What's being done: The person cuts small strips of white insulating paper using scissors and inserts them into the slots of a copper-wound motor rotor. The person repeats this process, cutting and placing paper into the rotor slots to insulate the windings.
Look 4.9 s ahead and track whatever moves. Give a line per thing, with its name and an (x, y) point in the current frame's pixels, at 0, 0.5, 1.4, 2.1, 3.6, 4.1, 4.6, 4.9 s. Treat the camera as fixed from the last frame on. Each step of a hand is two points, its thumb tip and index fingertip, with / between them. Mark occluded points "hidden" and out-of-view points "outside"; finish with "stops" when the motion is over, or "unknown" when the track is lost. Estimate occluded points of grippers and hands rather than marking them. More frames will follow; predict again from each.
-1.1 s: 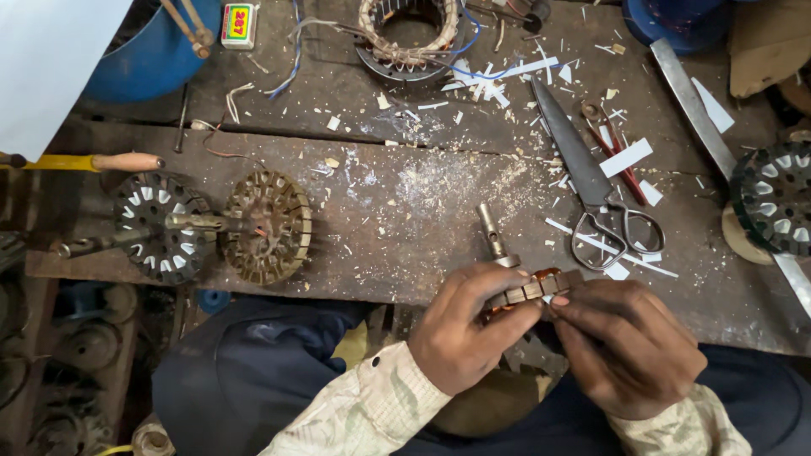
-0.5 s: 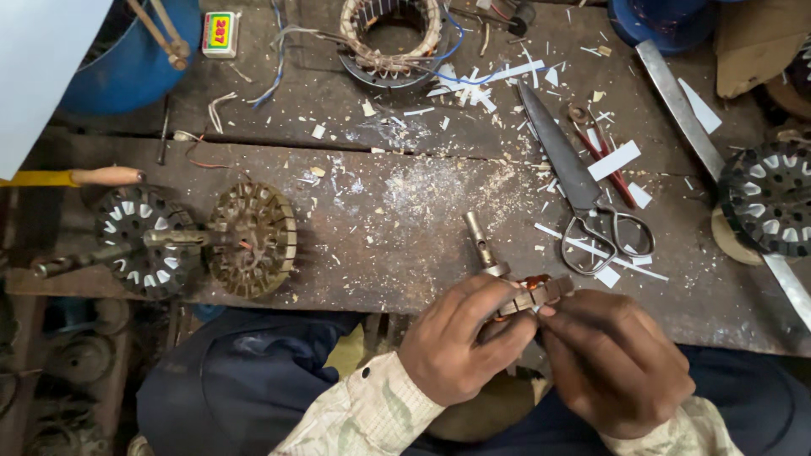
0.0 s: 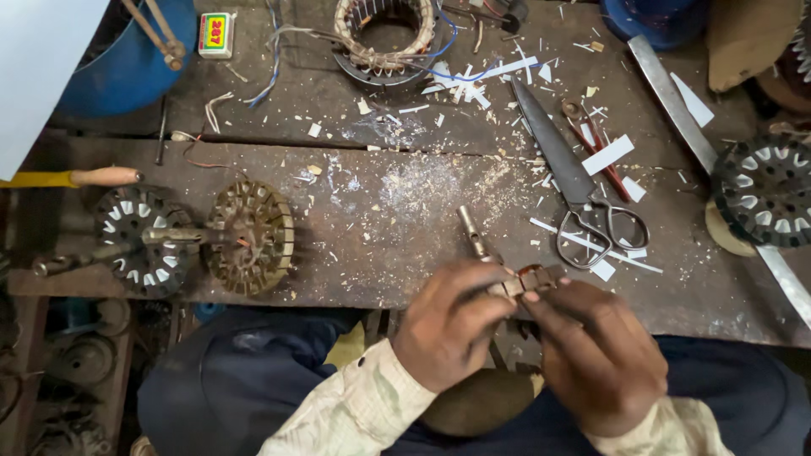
copper-wound motor rotor with shaft: (509, 285) (501, 283) (497, 279) (500, 282) (476, 323) (485, 313) (495, 302) (501, 295)
left hand: (501, 312)/(506, 293) (506, 310)/(497, 251) (505, 296)/(500, 267) (505, 301)/(503, 279) (487, 323)/(476, 302) unknown
right hand: (555, 323)/(539, 292) (537, 286)/(540, 240) (530, 294)/(533, 256) (530, 299)/(538, 267) (500, 336)/(498, 304) (500, 302)/(494, 280) (491, 287)/(488, 266) (521, 312)/(529, 274)

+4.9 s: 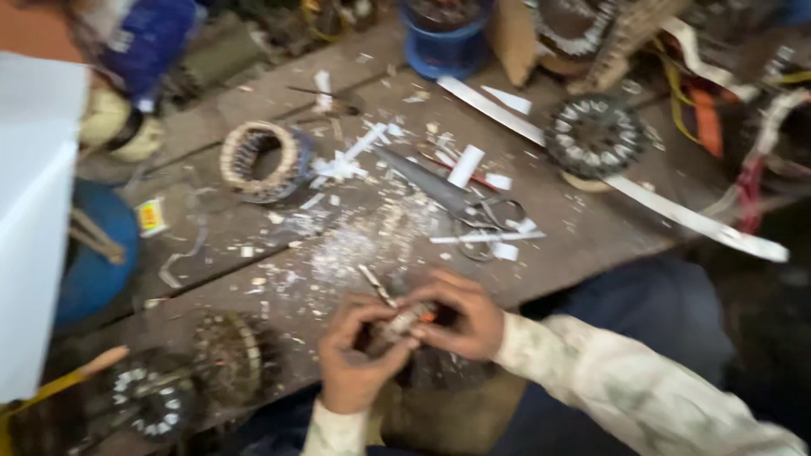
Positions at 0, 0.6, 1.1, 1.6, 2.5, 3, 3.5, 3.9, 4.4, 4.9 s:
copper-wound motor rotor with shaft: (400, 324) (396, 329) (385, 334) (389, 341) (403, 352) (403, 353) (403, 350) (401, 344) (396, 338) (391, 327)
left hand: (413, 340)/(395, 318) (404, 347)/(387, 320) (397, 353)/(386, 321) (399, 360)/(392, 325) (416, 389)/(403, 350) (416, 383)/(397, 357) (405, 371)/(394, 355) (407, 362)/(387, 361) (408, 356)/(387, 330) (401, 343)/(379, 321)
right hand: (420, 330)/(411, 299) (416, 327)/(405, 302) (425, 342)/(405, 334) (426, 347)/(408, 341) (434, 358)/(437, 336) (434, 360)/(437, 339) (434, 359)/(435, 340) (428, 353)/(432, 332) (419, 353)/(414, 348) (423, 336)/(412, 334)

